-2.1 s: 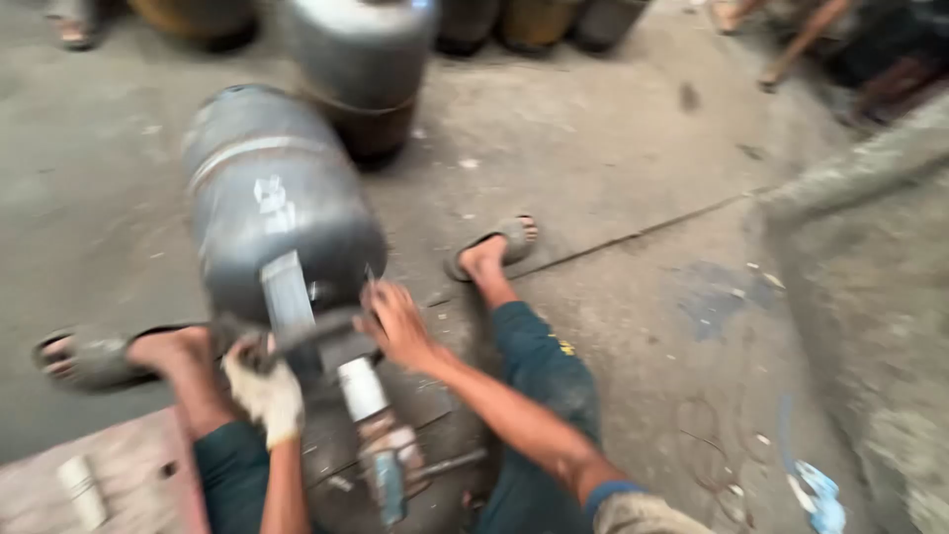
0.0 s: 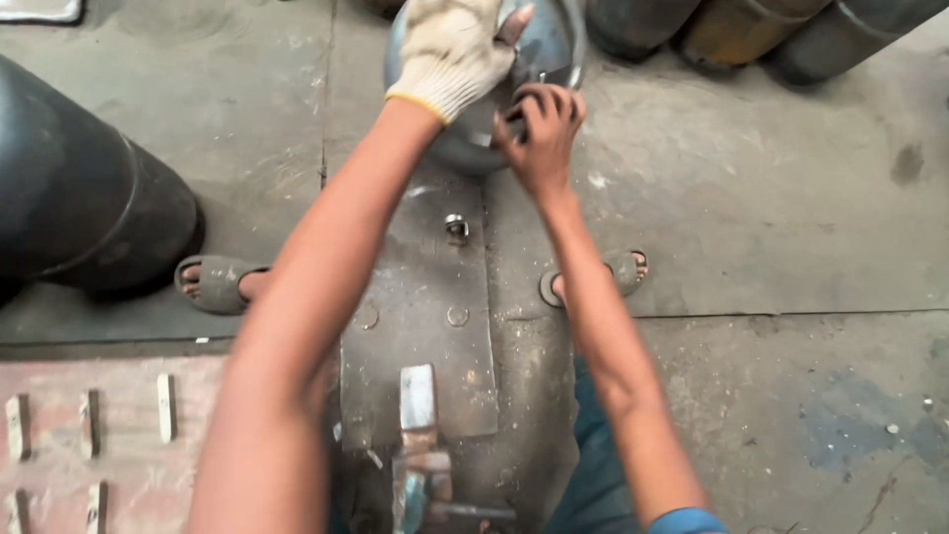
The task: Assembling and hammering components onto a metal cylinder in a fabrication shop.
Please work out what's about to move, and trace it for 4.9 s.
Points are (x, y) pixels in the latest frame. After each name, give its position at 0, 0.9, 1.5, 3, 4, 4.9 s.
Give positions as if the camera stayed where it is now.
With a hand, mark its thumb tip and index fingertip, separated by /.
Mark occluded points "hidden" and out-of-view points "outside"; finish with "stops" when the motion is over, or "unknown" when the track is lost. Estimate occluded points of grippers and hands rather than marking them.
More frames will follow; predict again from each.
grey steel gas cylinder marked 279: (482, 82) (378, 244) (346, 333) (358, 339) stops
short-handled steel hammer: (417, 500) (417, 500) (417, 500) (540, 408) (428, 476) (649, 331)
steel stamping punch marked N: hidden outside outside (420, 343) outside outside
steel stamping punch marked 1: hidden outside outside outside outside (416, 358)
left hand: (524, 15)/(491, 7) (351, 365)/(350, 362) (311, 497)/(293, 485) (410, 355)/(415, 337) outside (414, 373)/(414, 357)
right hand: (492, 114)/(517, 111) (449, 361)/(454, 351) (434, 463)/(453, 435) (515, 409)/(503, 362) (447, 489)/(460, 495) (504, 399)/(520, 394)

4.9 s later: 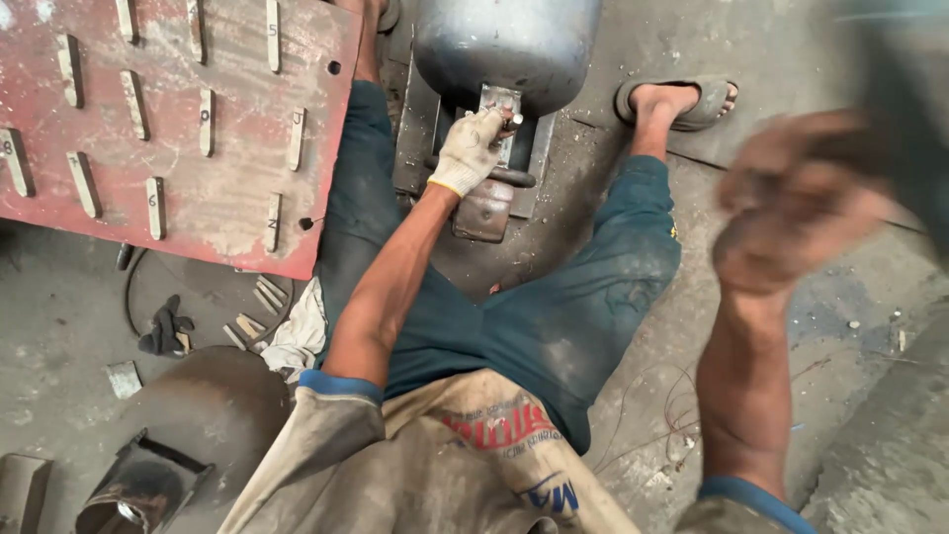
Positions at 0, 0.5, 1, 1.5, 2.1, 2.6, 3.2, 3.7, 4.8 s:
grey steel gas cylinder marked 279: (504, 44) (504, 44) (504, 44) (503, 81) (527, 61) (509, 60) (518, 52) (515, 39) (515, 39)
short-handled steel hammer: (897, 104) (528, 201) (482, 234) (484, 276) (496, 256) (607, 143) (604, 141) (517, 218) (567, 185)
steel stamping punch marked 1: (512, 119) (469, 144) (192, 236) (202, 249) stops
steel stamping punch marked 5: (273, 36) (273, 36) (273, 36) (273, 36) (273, 36) (273, 36) (273, 36) (273, 36) (523, 130)
left hand: (498, 135)/(508, 117) (469, 148)/(474, 125) (199, 258)/(175, 230) (407, 135)/(401, 136) (429, 120)/(428, 136) (441, 140)/(432, 131) (443, 140)/(434, 131) (448, 152)/(435, 131) (512, 138)/(520, 121)
right hand: (631, 163)/(632, 174) (520, 225)/(521, 230) (485, 256)/(485, 254) (484, 293)/(493, 303) (497, 283)/(499, 285) (576, 192)/(573, 202) (575, 167)/(587, 152) (517, 243)/(520, 264) (563, 223)/(560, 225)

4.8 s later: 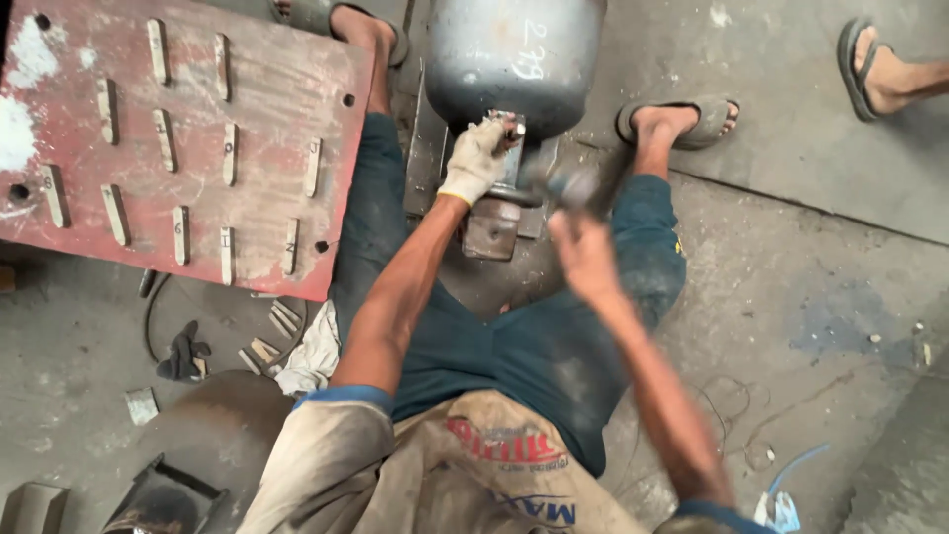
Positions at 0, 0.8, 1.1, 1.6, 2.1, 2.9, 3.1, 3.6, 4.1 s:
short-handled steel hammer: (560, 181) (499, 207) (501, 224) (501, 234) (550, 194) (508, 188) (508, 214) (524, 228) (506, 221)
steel stamping punch marked 5: (515, 129) (419, 77) (271, 48) stops
steel stamping punch marked 4: (222, 67) (222, 67) (222, 67) (224, 10) (513, 114) (426, 73) (288, 30) (207, 39) (207, 39)
steel stamping punch marked 3: (157, 50) (157, 50) (157, 50) (157, 50) (157, 50) (157, 50) (162, 45) (171, 35) (470, 78)
left hand: (507, 140)/(513, 123) (429, 103)/(424, 81) (290, 69)/(267, 55) (243, 35)/(233, 20) (505, 129)/(515, 115) (433, 102)/(432, 79) (303, 51)/(292, 42) (195, 56)/(151, 26) (478, 104)/(490, 81)
right hand: (556, 217)/(554, 220) (500, 238)/(506, 242) (498, 250)/(504, 262) (497, 257)/(501, 255) (541, 223)/(543, 222) (512, 224)/(506, 228) (505, 240)/(506, 254) (522, 252)/(524, 265) (507, 248)/(511, 259)

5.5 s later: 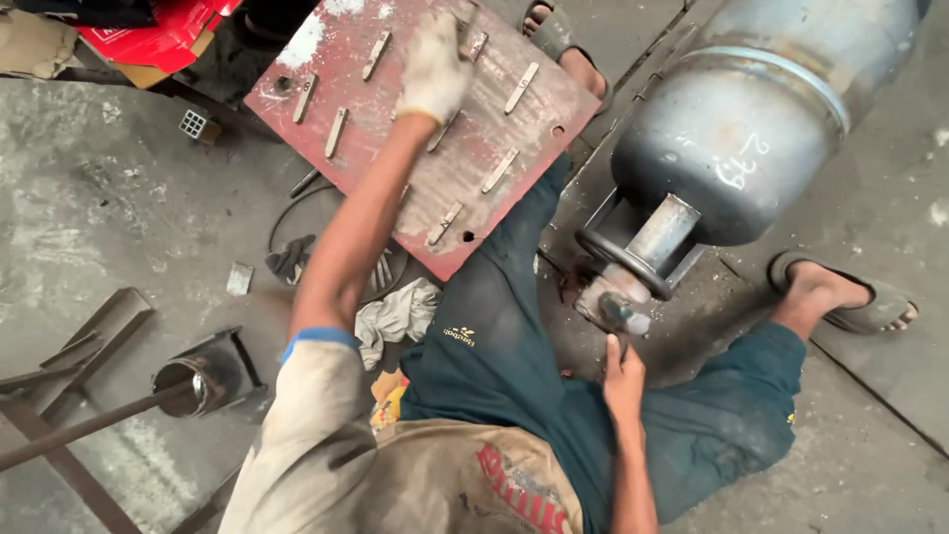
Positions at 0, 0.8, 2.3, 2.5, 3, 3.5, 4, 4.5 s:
short-handled steel hammer: (623, 316) (614, 314) (612, 305) (635, 315) (648, 306) (645, 306) (637, 296) outside
steel stamping punch marked 3: (463, 25) (441, 45) stops
steel stamping punch: (377, 55) (531, 130) (564, 148) (438, 95) (371, 59) stops
steel stamping punch marked 7: (337, 132) (337, 132) (337, 132) (337, 132) (337, 132) (391, 127) (669, 224) (676, 225)
left hand: (466, 57)/(457, 19) (527, 112)/(519, 91) (562, 167)/(566, 144) (448, 105)/(441, 84) (348, 51)/(324, 39) (395, 139)/(397, 119) (647, 232)/(675, 212) (655, 233)/(678, 218)
right hand: (612, 338)/(605, 357) (604, 338)/(600, 343) (602, 325)/(600, 333) (622, 338)/(611, 351) (635, 330)/(624, 347) (626, 326)/(616, 341) (626, 320)/(614, 340) (803, 324)/(806, 304)

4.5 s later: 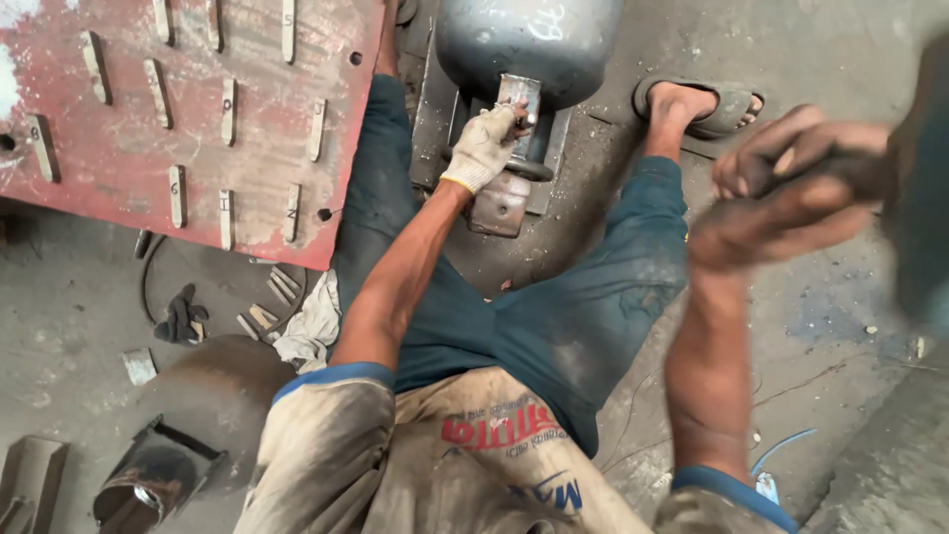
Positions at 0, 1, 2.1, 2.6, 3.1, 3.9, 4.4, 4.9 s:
short-handled steel hammer: (919, 185) (515, 204) (503, 216) (546, 180) (568, 153) (497, 217) (500, 221) (519, 201)
steel stamping punch marked 7: (525, 117) (98, 163) (87, 182) stops
steel stamping punch marked 6: (176, 196) (176, 196) (454, 121) (521, 130) (515, 140) (120, 209) (131, 205) (131, 205)
steel stamping punch marked J: (316, 129) (316, 129) (316, 129) (316, 129) (316, 129) (316, 129) (317, 118) (512, 124)
left hand: (513, 133)/(526, 109) (113, 172)/(85, 156) (457, 140)/(461, 117) (507, 136)/(526, 114) (506, 146)/(522, 120) (146, 212)/(112, 198) (317, 136)/(302, 110) (499, 138)/(510, 118)
right hand: (652, 170)/(651, 148) (512, 233)/(513, 250) (502, 242)/(502, 242) (549, 218)/(552, 231) (552, 176)/(555, 189) (497, 243)/(504, 252) (498, 246)/(505, 249) (520, 231)/(523, 240)

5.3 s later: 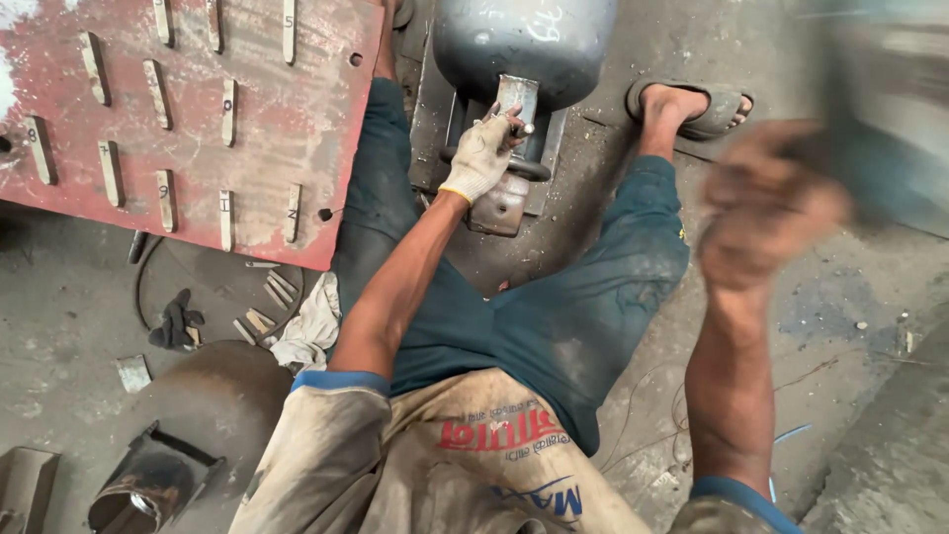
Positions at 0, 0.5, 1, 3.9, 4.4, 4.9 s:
short-handled steel hammer: (882, 126) (531, 201) (468, 206) (511, 212) stops
steel stamping punch marked J: (522, 129) (489, 132) (273, 130) (340, 142) stops
left hand: (510, 139)/(519, 127) (483, 140)/(483, 112) (280, 150)/(267, 131) (517, 92)/(514, 82) (357, 31)/(348, 13) (212, 0)/outside
right hand: (759, 176)/(712, 158) (531, 229)/(535, 229) (492, 224)/(510, 205) outside (629, 297)/(638, 292) (630, 293)/(638, 287)

